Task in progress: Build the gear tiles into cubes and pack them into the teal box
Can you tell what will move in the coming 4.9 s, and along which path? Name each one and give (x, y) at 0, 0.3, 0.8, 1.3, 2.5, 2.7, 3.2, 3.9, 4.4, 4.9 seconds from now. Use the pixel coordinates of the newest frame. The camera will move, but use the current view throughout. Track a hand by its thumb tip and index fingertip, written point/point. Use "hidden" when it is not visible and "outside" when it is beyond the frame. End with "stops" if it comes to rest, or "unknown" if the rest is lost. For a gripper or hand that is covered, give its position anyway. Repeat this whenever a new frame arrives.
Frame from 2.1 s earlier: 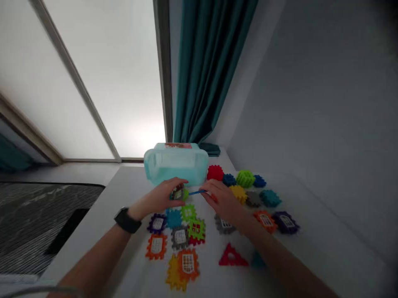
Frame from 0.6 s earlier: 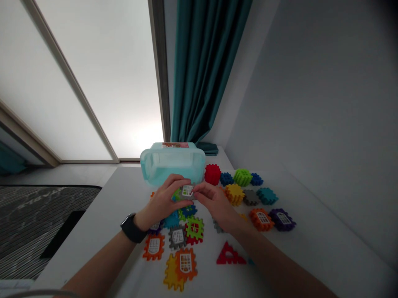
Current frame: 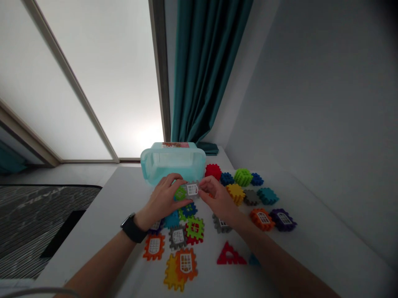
gray gear tile with white window: (192, 190) (195, 192) (195, 197) (192, 188) (194, 197) (195, 194) (192, 192) (190, 189) (195, 191) (210, 205)
left hand: (190, 201)/(187, 186) (193, 205)/(187, 194) (190, 206)/(190, 190) (188, 197)/(185, 185) (185, 184)/(189, 189) (184, 183)/(189, 193) (189, 201)/(190, 186) (186, 197)/(186, 185) (192, 200)/(189, 186) (209, 214)/(206, 198)
right hand: (198, 192)/(200, 187) (199, 190)/(202, 185) (197, 193)/(198, 189) (202, 195)/(194, 190) (199, 190)/(197, 199) (201, 189)/(197, 195) (201, 199)/(191, 193) (201, 199)/(193, 194) (202, 201)/(195, 193) (218, 213)/(211, 204)

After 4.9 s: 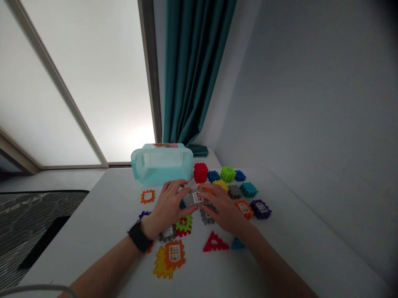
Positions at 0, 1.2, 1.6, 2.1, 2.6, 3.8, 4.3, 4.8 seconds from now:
gray gear tile with white window: (197, 198) (210, 210) (210, 211) (210, 212) (210, 213) (210, 213) (211, 213) (205, 217)
left hand: (196, 206)/(192, 192) (204, 218)/(205, 205) (201, 216)/(204, 208) (201, 217)/(204, 209) (202, 218)/(204, 210) (201, 219)/(204, 210) (199, 213)/(203, 206) (161, 209)/(163, 208)
right hand: (203, 205)/(197, 196) (216, 217)/(212, 210) (215, 218)/(212, 211) (220, 218)/(213, 212) (220, 219)/(213, 213) (220, 220)/(214, 213) (220, 214)/(213, 209) (196, 215)/(189, 212)

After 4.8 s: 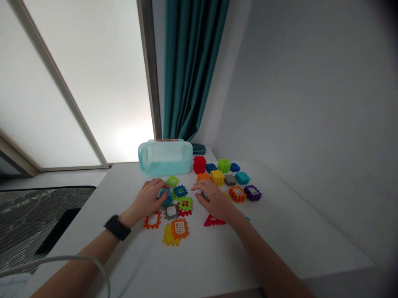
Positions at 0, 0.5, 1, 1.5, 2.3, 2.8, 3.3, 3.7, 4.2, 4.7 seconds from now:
purple gear tile with white window: (153, 204) (153, 204) (152, 202) (160, 203) (163, 200) (159, 201) (163, 196) (162, 197) (158, 195) (159, 195)
left hand: (167, 192)/(169, 192) (145, 207)/(152, 201) (146, 212)/(150, 202) (154, 212)/(154, 204) (157, 203)/(154, 207) (153, 196)/(154, 201) (157, 207)/(157, 191) (156, 207)/(156, 192) (152, 205)/(151, 189) (152, 204)/(152, 188)
right hand: (198, 195)/(192, 193) (167, 206)/(162, 204) (168, 208)/(161, 205) (168, 205)/(160, 199) (167, 201)/(165, 192) (164, 203)/(165, 196) (168, 199)/(167, 187) (167, 200)/(166, 188) (170, 201)/(163, 191) (168, 201)/(162, 194)

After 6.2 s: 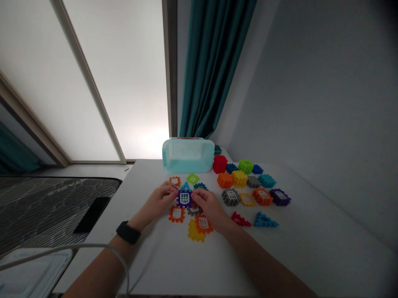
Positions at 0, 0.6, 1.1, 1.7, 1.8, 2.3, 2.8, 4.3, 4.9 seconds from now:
purple gear tile with white window: (184, 198) (185, 198) (184, 197) (185, 198) (185, 197) (185, 193) (186, 194) (280, 192) (283, 192)
left hand: (179, 192)/(178, 200) (182, 196)/(178, 201) (181, 195)/(177, 201) (181, 199)/(181, 201) (181, 201)/(181, 201) (182, 204)/(181, 187) (183, 203)/(182, 187) (275, 198)/(272, 190) (280, 197)/(276, 191)
right hand: (190, 194)/(191, 200) (192, 192)/(193, 198) (188, 200)/(187, 198) (192, 199)/(188, 199) (193, 199)/(188, 198) (190, 203)/(186, 190) (191, 202)/(187, 191) (289, 201)/(283, 197) (292, 200)/(286, 197)

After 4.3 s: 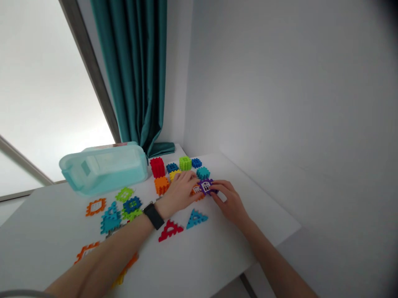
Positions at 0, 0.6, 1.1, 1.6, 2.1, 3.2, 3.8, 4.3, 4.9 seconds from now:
left hand: (202, 194)/(200, 185) (209, 189)/(207, 184) (209, 188)/(206, 184) (210, 189)/(205, 184) (206, 188)/(202, 183) (110, 211)/(114, 207) (85, 220)/(93, 209) (86, 222)/(89, 215) (84, 223)/(84, 211)
right hand: (212, 193)/(209, 190) (218, 188)/(215, 187) (218, 189)/(214, 187) (219, 189)/(214, 187) (219, 192)/(213, 189) (140, 217)/(130, 218) (112, 234)/(106, 227) (115, 238)/(106, 231) (117, 228)/(105, 223)

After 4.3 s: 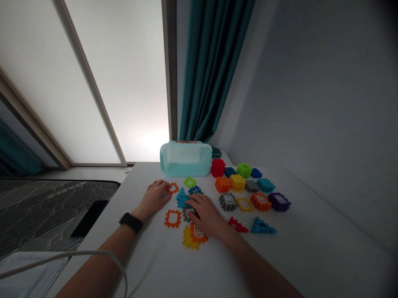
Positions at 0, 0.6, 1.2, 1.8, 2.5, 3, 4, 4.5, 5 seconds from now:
orange gear tile with white window: (173, 188) (178, 186) (190, 198) (191, 198) (185, 194) (187, 197) stops
left hand: (169, 194)/(170, 189) (173, 193)/(173, 185) (183, 201)/(183, 198) (184, 207)/(185, 190) (180, 203)/(181, 191) (181, 206)/(183, 193) stops
right hand: (190, 213)/(184, 204) (195, 205)/(187, 198) (197, 200)/(192, 197) (197, 198)/(195, 189) (196, 203)/(190, 194) (196, 204)/(190, 199) (196, 203)/(193, 187) (195, 206)/(188, 195) (195, 205)/(188, 195)

